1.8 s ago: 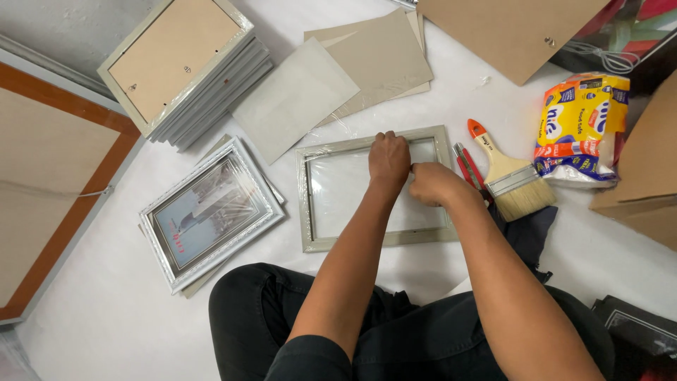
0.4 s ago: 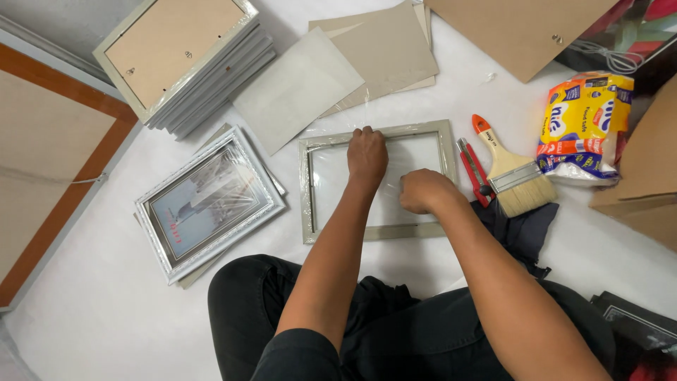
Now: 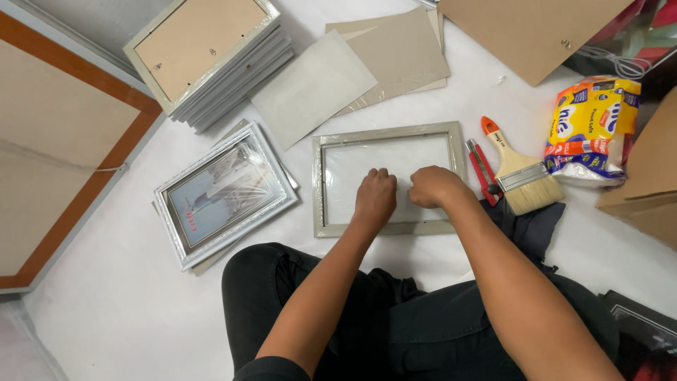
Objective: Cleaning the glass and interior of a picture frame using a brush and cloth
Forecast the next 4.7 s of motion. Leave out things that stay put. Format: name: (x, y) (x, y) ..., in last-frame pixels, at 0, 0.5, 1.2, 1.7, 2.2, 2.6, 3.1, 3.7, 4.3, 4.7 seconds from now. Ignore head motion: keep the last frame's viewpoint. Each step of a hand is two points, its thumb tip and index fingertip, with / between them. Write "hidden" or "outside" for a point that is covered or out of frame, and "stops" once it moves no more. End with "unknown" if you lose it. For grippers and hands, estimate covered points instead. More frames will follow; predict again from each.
left hand: (387, 189)/(388, 189) (383, 207)/(384, 206) (370, 158)/(370, 158) (371, 224)/(372, 224) (360, 169)/(362, 168) (355, 170)/(357, 170) (360, 222)/(361, 221) (348, 164)/(348, 164) (350, 202)/(350, 202) (349, 224)/(350, 224)

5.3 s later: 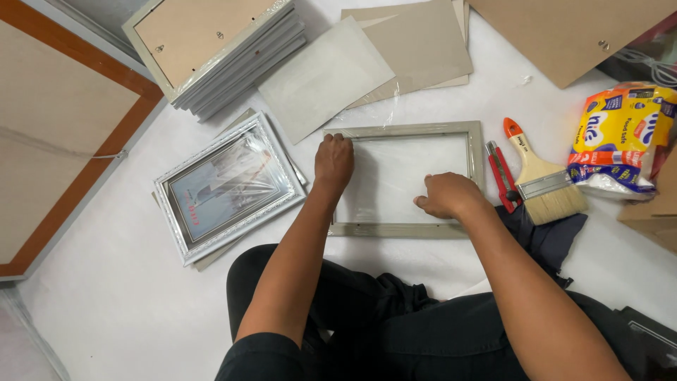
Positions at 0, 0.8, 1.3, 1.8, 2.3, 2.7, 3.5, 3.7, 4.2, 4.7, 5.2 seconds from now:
left hand: (343, 152)/(344, 151) (354, 216)/(355, 217) (352, 168)/(353, 169) (353, 154)/(354, 153) (367, 210)/(370, 211) (369, 191)/(371, 191) (385, 181)/(387, 180) (393, 204)/(393, 202) (397, 200)/(397, 200) (405, 144)/(405, 144) (413, 202)/(413, 199)

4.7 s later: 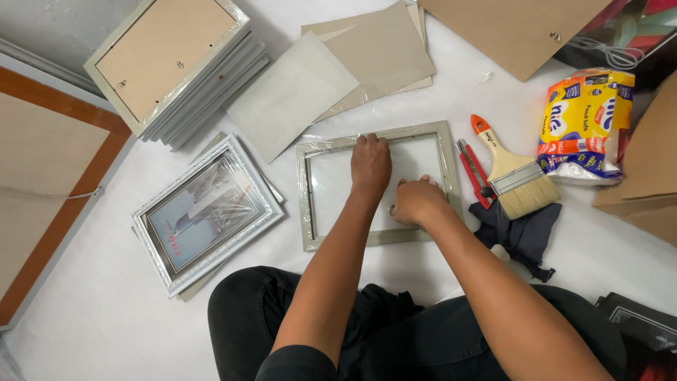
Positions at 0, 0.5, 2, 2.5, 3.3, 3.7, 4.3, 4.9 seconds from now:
crumpled white tissue wad: hidden hidden hidden hidden hidden hidden (488, 145) (476, 129)
left hand: (379, 151)/(379, 151) (393, 208)/(392, 206) (398, 213)/(401, 213) (405, 198)/(409, 197) (423, 181)/(424, 181) (424, 230)/(427, 232) (478, 144)/(477, 144) (461, 130)/(475, 119)
right hand: (398, 209)/(408, 186) (411, 206)/(413, 190) (422, 191)/(417, 183) (473, 169)/(456, 153) (480, 159)/(466, 140) (516, 148)/(503, 120) (550, 124)/(534, 107) (560, 106)/(543, 97)

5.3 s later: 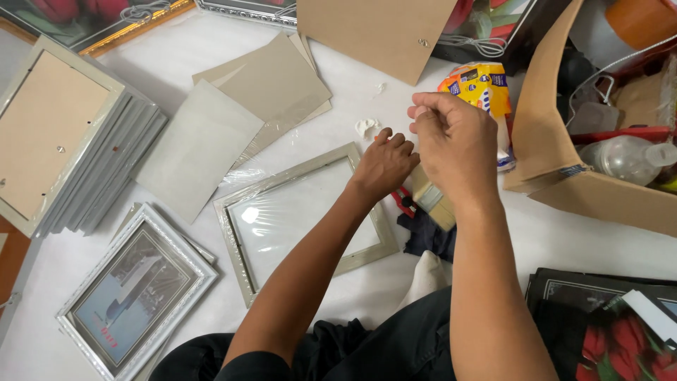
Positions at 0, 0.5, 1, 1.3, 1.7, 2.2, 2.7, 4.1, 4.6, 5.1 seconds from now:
wide paintbrush with orange-tipped handle: (421, 184) (368, 204) (239, 293) (247, 289) (266, 239) (291, 219) (273, 225) (310, 253) (248, 240) (252, 262)
left hand: (405, 162)/(405, 162) (338, 186)/(327, 174) (301, 245)/(279, 204) (309, 226)/(304, 199) (319, 201)/(313, 185) (319, 211)/(300, 172) (239, 218)/(226, 200) (246, 214)/(235, 202) (244, 216)/(235, 201) (244, 219)/(236, 204)
right hand: (423, 112)/(413, 104) (353, 200)/(352, 177) (311, 231)/(311, 232) (323, 240)/(331, 237) (352, 184)/(360, 146) (333, 198)/(322, 183) (340, 206)/(339, 186) (363, 228)/(377, 215) (329, 218)/(320, 206) (327, 246)/(321, 234)

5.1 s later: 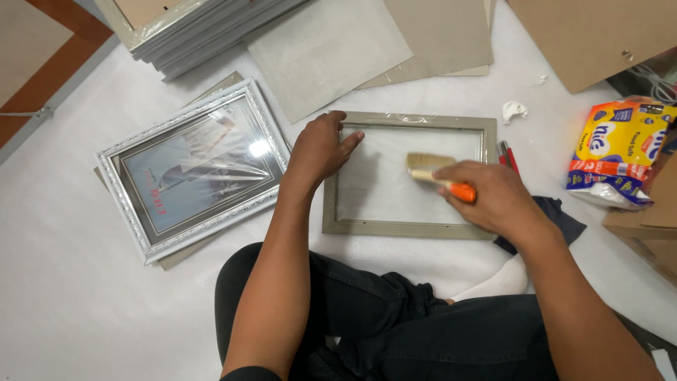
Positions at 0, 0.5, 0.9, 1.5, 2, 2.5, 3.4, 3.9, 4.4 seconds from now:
wide paintbrush with orange-tipped handle: (436, 176) (416, 211) (400, 217) (498, 210) (502, 200) (381, 198) (385, 154) (461, 165) (431, 161)
left hand: (355, 136)/(341, 118) (356, 135)/(339, 118) (356, 131)/(340, 114) (360, 127)/(339, 110) (360, 123)/(339, 103) (359, 124)/(339, 100) (355, 114)/(304, 74) (345, 115)/(301, 83) (347, 113)/(303, 81)
right hand: (447, 194)/(439, 181) (428, 224)/(421, 213) (417, 224)/(405, 213) (497, 199)/(519, 197) (504, 186)/(542, 195) (409, 182)/(401, 184) (410, 149)/(404, 147) (453, 191)/(449, 176) (428, 187)/(423, 181)

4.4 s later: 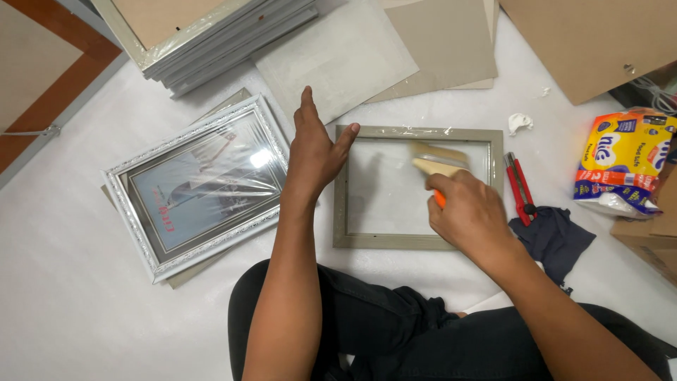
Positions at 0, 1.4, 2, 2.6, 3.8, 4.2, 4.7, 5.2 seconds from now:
wide paintbrush with orange-tipped handle: (438, 170) (411, 211) (463, 177) (396, 188) (572, 192) (558, 196) stops
light grey paper sheet: (336, 60) (336, 60) (336, 60) (336, 60) (336, 60) (336, 60) (335, 46) (359, 33)
left hand: (352, 124)/(306, 91) (350, 129)/(311, 99) (350, 134)/(316, 110) (335, 137)/(307, 121) (319, 119)/(290, 107) (315, 113)/(277, 103) (300, 124)/(296, 116) (300, 102)/(299, 99)
right hand: (435, 198)/(429, 190) (419, 214)/(407, 205) (471, 175)/(463, 170) (413, 183)/(403, 177) (539, 220)/(547, 200) (531, 210)/(537, 209) (478, 189)/(483, 172) (476, 187)/(475, 166)

